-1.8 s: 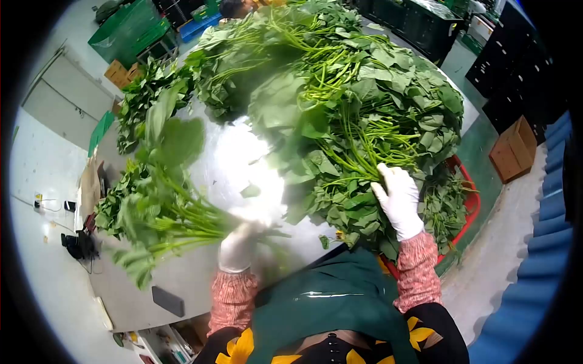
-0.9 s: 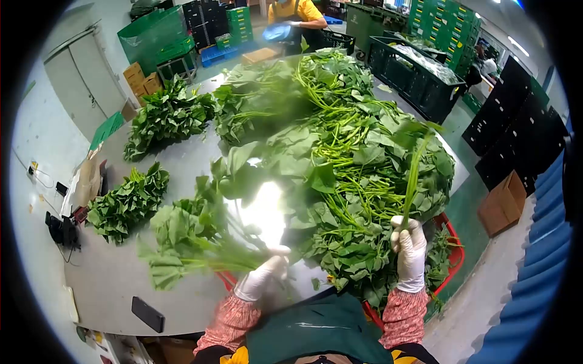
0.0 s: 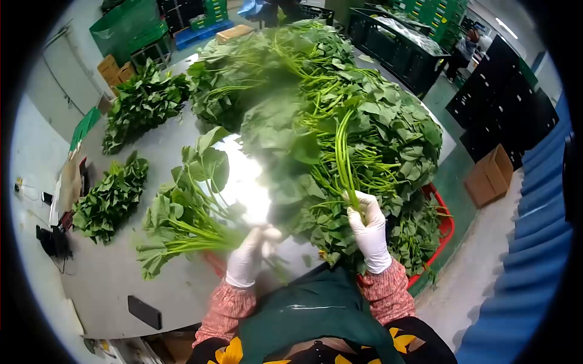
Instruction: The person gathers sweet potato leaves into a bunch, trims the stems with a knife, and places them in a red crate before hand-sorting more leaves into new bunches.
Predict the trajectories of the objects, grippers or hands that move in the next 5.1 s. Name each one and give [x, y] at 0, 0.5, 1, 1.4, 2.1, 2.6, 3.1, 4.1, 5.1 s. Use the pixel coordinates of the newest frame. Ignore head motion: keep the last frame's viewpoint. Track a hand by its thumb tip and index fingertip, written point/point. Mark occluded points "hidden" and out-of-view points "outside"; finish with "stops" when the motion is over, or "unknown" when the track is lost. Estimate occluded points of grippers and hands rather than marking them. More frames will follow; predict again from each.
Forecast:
bunch of sweet potato leaves: [196, 223] [208, 230] [244, 244] [225, 255] [234, 248] [207, 222] [197, 231] [204, 227] [210, 250]
leafy sweet potato sprig: [343, 155] [284, 184] hidden hidden hidden hidden hidden hidden hidden
leafy sweet potato sprig: hidden hidden hidden hidden hidden [317, 169] [318, 162] [395, 151] [272, 179]
left hand: [255, 230]/[272, 225] [286, 228]/[290, 220] [308, 241]/[314, 238] [294, 244]/[296, 233] [293, 235]/[299, 228] [281, 228]/[288, 230] [275, 234]/[280, 233] [278, 233]/[282, 231] [305, 247]/[309, 240]
right hand: [349, 210]/[351, 195] [306, 244]/[295, 225] [353, 227]/[352, 217] [390, 228]/[412, 197] [329, 245]/[328, 225] [416, 221]/[405, 213] [345, 195]/[349, 184] [406, 206]/[392, 200] [325, 239]/[316, 225]

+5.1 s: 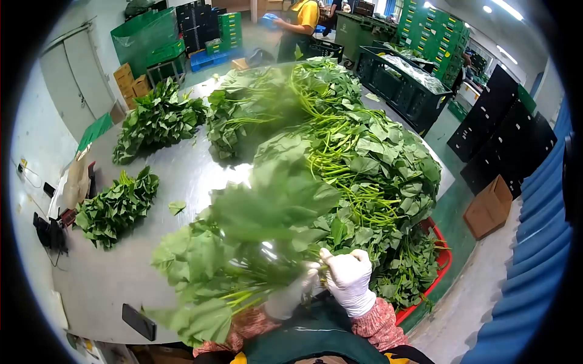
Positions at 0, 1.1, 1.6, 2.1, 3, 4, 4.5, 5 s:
bunch of sweet potato leaves: [223, 268] [208, 246] [219, 245] [226, 244] [234, 244] [198, 251] [199, 252] [185, 266]
leafy sweet potato sprig: [287, 209] [276, 199] [297, 189] [287, 202] [262, 201] [224, 187] [214, 191] hidden
left hand: [313, 271]/[316, 266] [275, 252]/[282, 248] [279, 252]/[289, 248] [289, 255]/[301, 246] [290, 264]/[299, 251] [253, 258]/[258, 263] [255, 260]/[263, 256] [263, 265]/[269, 258]
right hand: [330, 265]/[323, 252] [314, 272]/[312, 267] [312, 263]/[315, 256] [306, 270]/[307, 262] [296, 280]/[292, 272] [522, 325]/[468, 359] [509, 323]/[464, 350] [261, 258]/[254, 241]

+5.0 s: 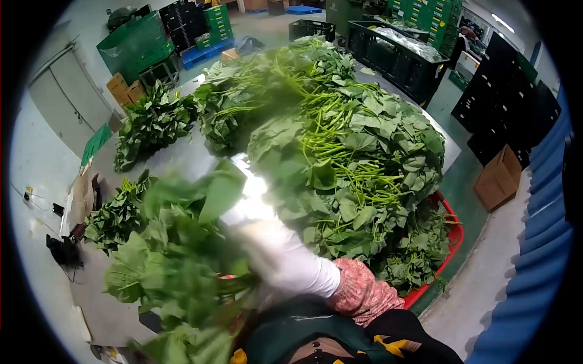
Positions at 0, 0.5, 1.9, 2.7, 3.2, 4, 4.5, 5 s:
bunch of sweet potato leaves: [180, 264] [208, 232] [186, 247] [185, 248] [196, 248] [191, 244] [183, 248] [190, 242]
tangled clump of sweet potato vines: hidden [367, 179] [339, 164] [377, 66] [347, 179] [350, 171] stops
handful of sweet potato stems: hidden hidden hidden hidden hidden [325, 123] [341, 76] [495, 42]
left hand: [257, 256]/[263, 248] [278, 252]/[276, 257] [260, 261]/[261, 266] [253, 263]/[255, 264] [258, 262]/[258, 264] [263, 261]/[264, 264] [247, 257]/[250, 259] [252, 253]/[252, 256]
right hand: [243, 251]/[237, 234] [301, 199]/[298, 192] [332, 169]/[324, 153] [443, 11]/outside [370, 178]/[365, 172] [336, 193]/[328, 190] [369, 137]/[359, 142] [469, 79]/[446, 69]

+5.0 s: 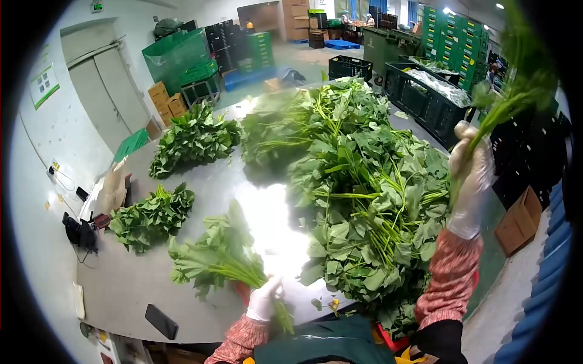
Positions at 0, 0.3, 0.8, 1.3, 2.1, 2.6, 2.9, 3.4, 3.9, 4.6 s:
bunch of sweet potato leaves: [223, 257] [227, 256] [230, 255] [229, 255] [233, 254] [223, 239] [226, 246] [226, 252] [222, 252] [236, 252]
handful of sweet potato stems: [510, 96] [356, 169] [348, 182] [346, 181] [295, 225] [253, 216] [266, 224] [269, 237] [274, 212] [312, 220]
left hand: [279, 275]/[279, 278] [287, 278]/[287, 279] [288, 277]/[288, 277] [283, 275]/[284, 278] [301, 263]/[308, 259] [283, 262]/[287, 256] [292, 271]/[299, 265] [291, 266]/[297, 263] [290, 264]/[296, 260] [285, 270]/[292, 265]
right hand: [482, 137]/[464, 129] [367, 220]/[359, 226] [358, 229]/[351, 234] [354, 231]/[347, 238] [309, 268]/[311, 267] [441, 259]/[422, 251] [350, 278]/[350, 267] [317, 285]/[311, 278] [342, 275]/[344, 259] [315, 288]/[311, 283]

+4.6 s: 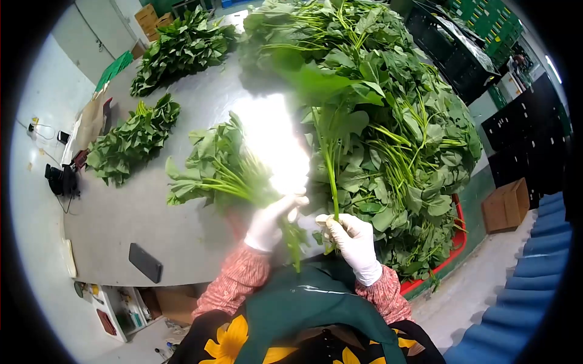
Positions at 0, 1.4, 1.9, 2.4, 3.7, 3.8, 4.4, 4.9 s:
bunch of sweet potato leaves: [228, 173] [238, 178] [253, 191] [259, 198] [231, 182] [241, 182] [262, 199] [277, 200]
handful of sweet potato stems: [328, 136] [285, 146] hidden hidden hidden hidden hidden hidden
left hand: [291, 198]/[298, 192] [309, 230]/[318, 216] [305, 218]/[310, 196] [306, 214]/[313, 195] [309, 208]/[319, 201] [310, 211]/[316, 205] [304, 209]/[308, 202] [303, 210]/[308, 202]
right hand: [326, 225]/[322, 218] [316, 232]/[310, 230] [346, 215]/[341, 204] [329, 209]/[328, 178] [499, 251]/[500, 250] [489, 259]/[495, 251] [438, 242]/[448, 221] [426, 240]/[436, 217]

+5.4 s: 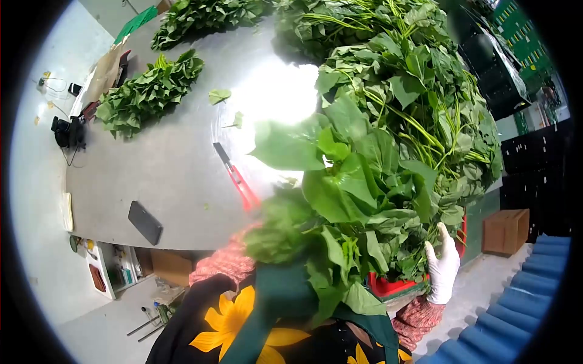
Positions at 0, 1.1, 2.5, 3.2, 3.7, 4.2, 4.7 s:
bunch of sweet potato leaves: [337, 200] [370, 193] [375, 172] [380, 173] [365, 167] [367, 160] [226, 150]
left hand: [326, 195]/[330, 186] [333, 200]/[339, 188] [336, 205]/[338, 189] [350, 226]/[354, 210] [350, 220]/[344, 211] [353, 223]/[355, 205] [293, 150]/[295, 150]
right hand: [430, 246]/[445, 224] [418, 244]/[432, 224] [402, 233]/[411, 220] [406, 229]/[417, 232] [412, 224]/[419, 205] [408, 229]/[416, 225] [454, 182]/[475, 159]

